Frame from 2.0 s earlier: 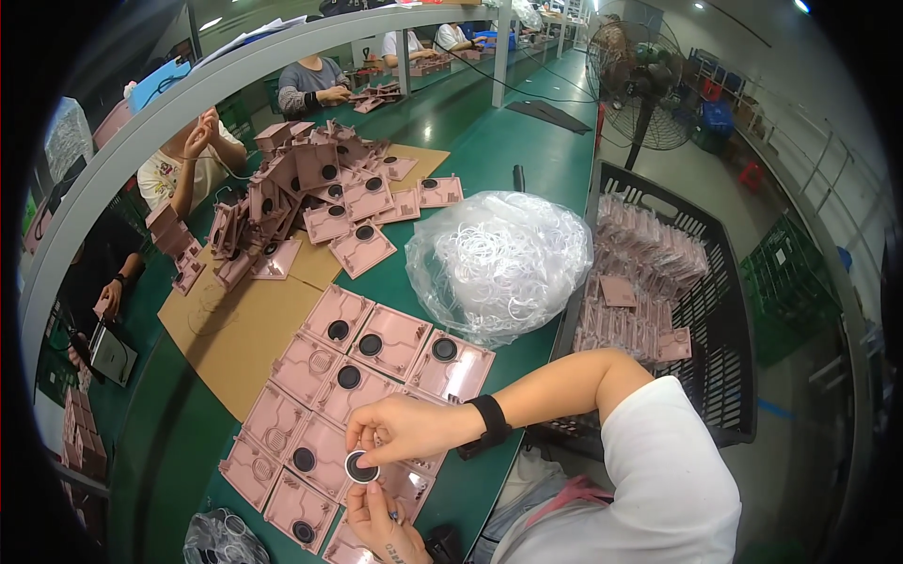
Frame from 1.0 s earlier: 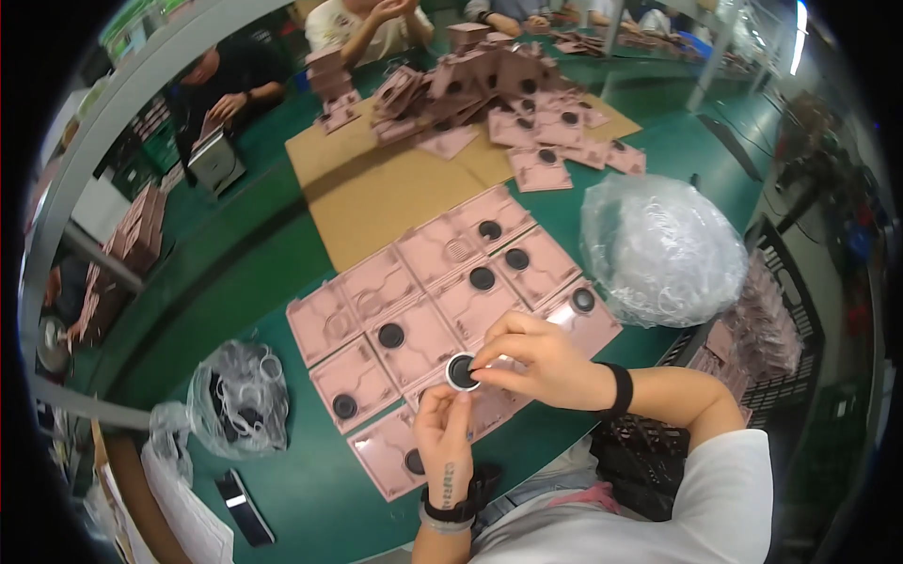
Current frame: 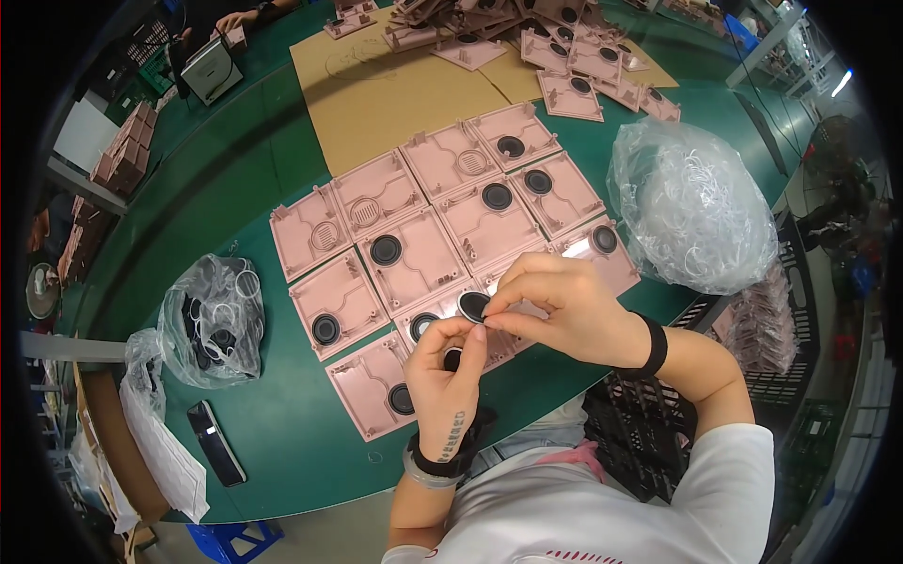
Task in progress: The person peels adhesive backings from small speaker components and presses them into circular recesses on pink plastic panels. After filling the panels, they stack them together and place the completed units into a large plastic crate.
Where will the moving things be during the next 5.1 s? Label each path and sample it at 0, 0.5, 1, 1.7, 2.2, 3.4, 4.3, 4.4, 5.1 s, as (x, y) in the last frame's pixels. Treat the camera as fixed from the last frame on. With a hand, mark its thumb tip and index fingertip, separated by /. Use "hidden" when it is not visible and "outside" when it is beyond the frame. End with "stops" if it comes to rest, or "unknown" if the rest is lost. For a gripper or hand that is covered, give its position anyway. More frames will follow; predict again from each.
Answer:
round black speaker component: (476, 306) (471, 311) (471, 308) (495, 316) (488, 178) (472, 162) stops
round black speaker component: hidden hidden hidden hidden hidden hidden (450, 339) (447, 324) (464, 297)
left hand: (479, 329)/(480, 327) (480, 328)/(479, 328) (482, 328)/(480, 331) (474, 336)/(474, 343) (477, 323)/(495, 306) unknown
right hand: (499, 325)/(497, 309) (502, 326)/(499, 306) (498, 326)/(497, 311) (561, 282)/(543, 261) (506, 170)/(507, 166) (476, 161)/(489, 154) (469, 354)/(464, 326) (479, 343)/(474, 313) (493, 306)/(495, 289)

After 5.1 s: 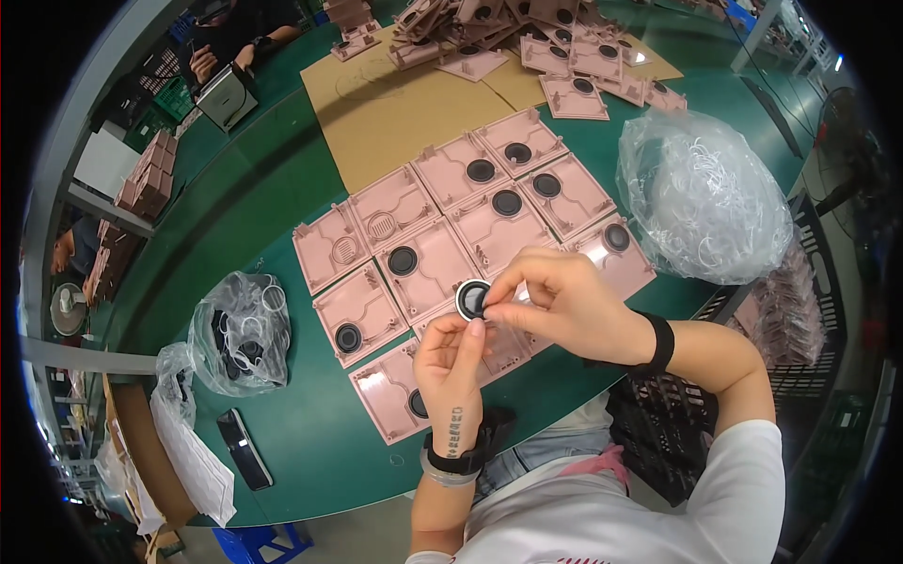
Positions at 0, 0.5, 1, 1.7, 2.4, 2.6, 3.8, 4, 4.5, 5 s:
round black speaker component: (474, 300) (492, 307) (502, 310) (492, 312) (489, 316) (485, 318) (506, 323) (515, 325) (493, 312) (464, 252)
left hand: (475, 325)/(474, 316) (485, 330)/(486, 323) (490, 332)/(491, 324) (490, 329)/(493, 320) (489, 330)/(490, 327) (493, 332)/(492, 330) (495, 340)/(495, 345) (497, 341)/(496, 346) (473, 332)/(475, 338) (543, 350)/(518, 322)
right hand: (502, 308)/(503, 291) (499, 316)/(489, 283) (503, 303)/(505, 284) (510, 324)/(508, 309) (511, 328)/(505, 311) (512, 326)/(509, 311) (537, 286)/(519, 248) (567, 245)/(539, 221) (524, 323)/(510, 298) (474, 237)/(481, 233)

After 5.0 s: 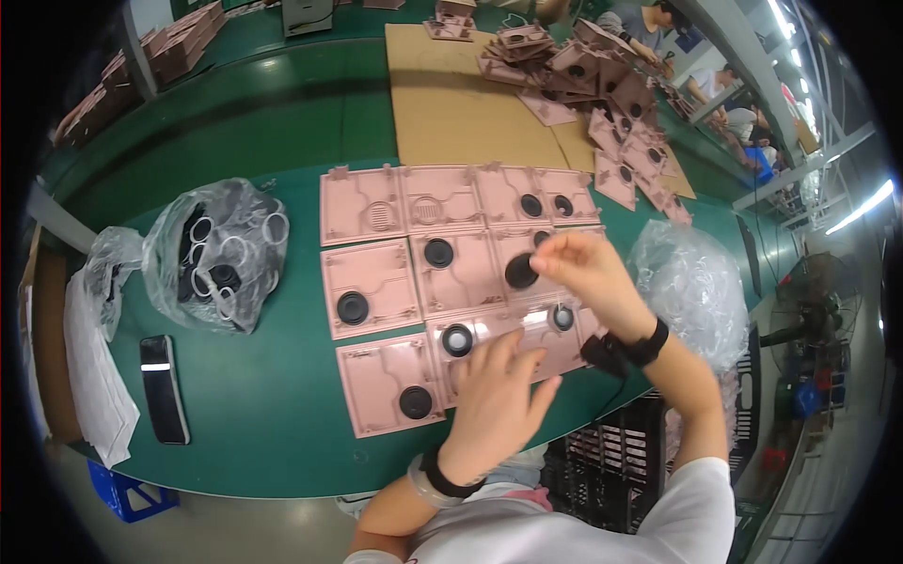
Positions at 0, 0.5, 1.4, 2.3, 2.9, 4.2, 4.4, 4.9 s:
round black speaker component: (522, 271) (430, 206) (419, 208) (430, 207) stops
left hand: (559, 381)/(539, 350) (559, 412)/(542, 370) unknown
right hand: (537, 262)/(539, 261) (445, 194)/(449, 194) (430, 206)/(437, 192) (555, 379)/(548, 372) (559, 354)/(554, 347) (549, 370)/(558, 346) (551, 377)/(559, 358) (545, 377)/(547, 364)

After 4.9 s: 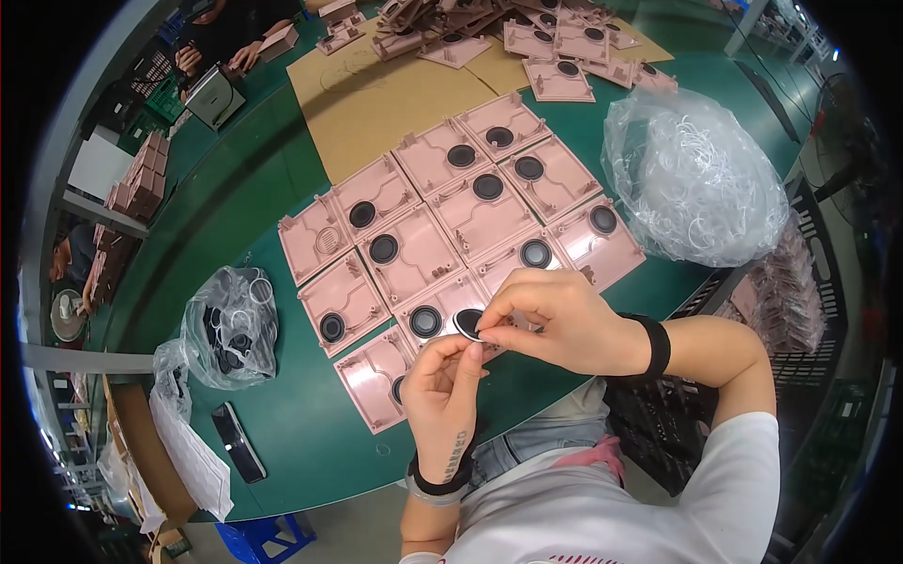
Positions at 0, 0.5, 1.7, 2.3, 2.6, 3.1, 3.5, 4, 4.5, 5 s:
round black speaker component: (473, 324) (466, 331) (472, 324) (484, 334) (473, 339) (454, 299) (318, 231) (328, 236) stops
bunch of white backing rings: hidden hidden (522, 313) (523, 332) hidden hidden hidden hidden hidden hidden
left hand: (477, 349)/(477, 341) (472, 347)/(469, 346) (482, 349)/(476, 353) (486, 353)/(478, 354) (463, 357)/(462, 360) (435, 401)/(419, 370) (452, 439)/(408, 400) (457, 443)/(412, 399) unknown
right hand: (493, 340)/(489, 325) (496, 347)/(489, 331) (494, 335)/(491, 310) (494, 310)/(487, 290) (521, 342)/(508, 313) (478, 287)/(478, 277) (333, 217)/(339, 212) (340, 220)/(345, 215) (339, 223)/(347, 215) (340, 227)/(337, 212)

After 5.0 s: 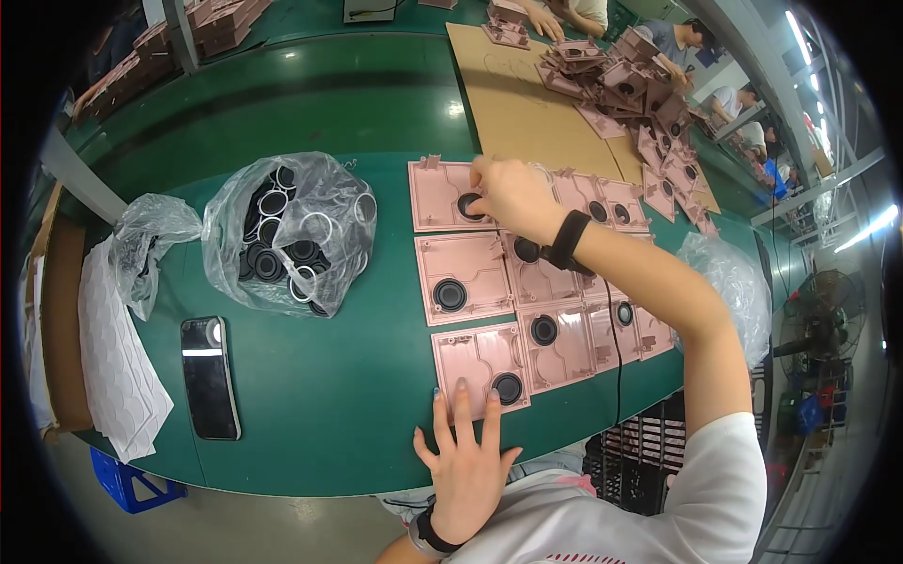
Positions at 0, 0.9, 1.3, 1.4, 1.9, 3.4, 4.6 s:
round black speaker component: (471, 206) (491, 206) stops
bunch of white backing rings: hidden hidden hidden hidden hidden (611, 355) (733, 268)
left hand: (514, 452)/(496, 400) (431, 228)/(466, 199) (445, 230)/(470, 211) (448, 233)/(473, 214) (449, 244)/(459, 214) (579, 362)/(573, 344) (556, 402)/(551, 385)
right hand: (475, 201)/(479, 186) (630, 384)/(617, 380) (643, 379)/(632, 371) (647, 380)/(638, 371) (648, 370)/(641, 360) (636, 373)/(631, 354) (737, 277)/(730, 272)

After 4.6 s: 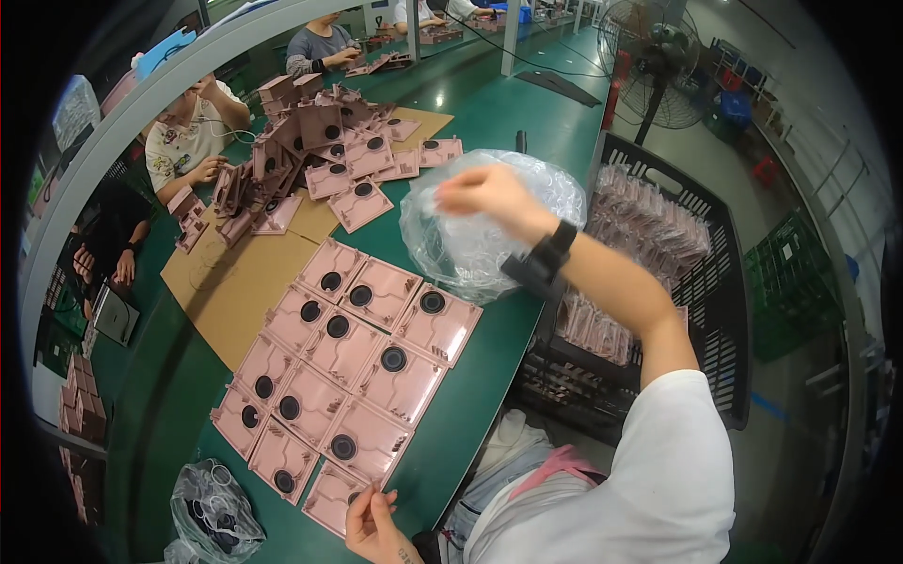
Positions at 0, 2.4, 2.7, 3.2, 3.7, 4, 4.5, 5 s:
pink plastic panel: (439, 323) (439, 323) (439, 323) (447, 314) (412, 360) (407, 367) (375, 417) (378, 420)
pink plastic panel: (402, 381) (402, 381) (402, 381) (402, 381) (402, 381) (407, 384) (381, 429) (384, 432)
pink plastic panel: (364, 441) (364, 441) (364, 441) (364, 441) (364, 441) (364, 441) (364, 441) (370, 460)
left hand: (379, 495)/(371, 484) (445, 500)/(439, 487) (410, 512)/(380, 501) (460, 462)/(409, 434) (462, 469)/(415, 437) (462, 471)/(415, 441) (444, 496)/(394, 482) (449, 503)/(408, 489)

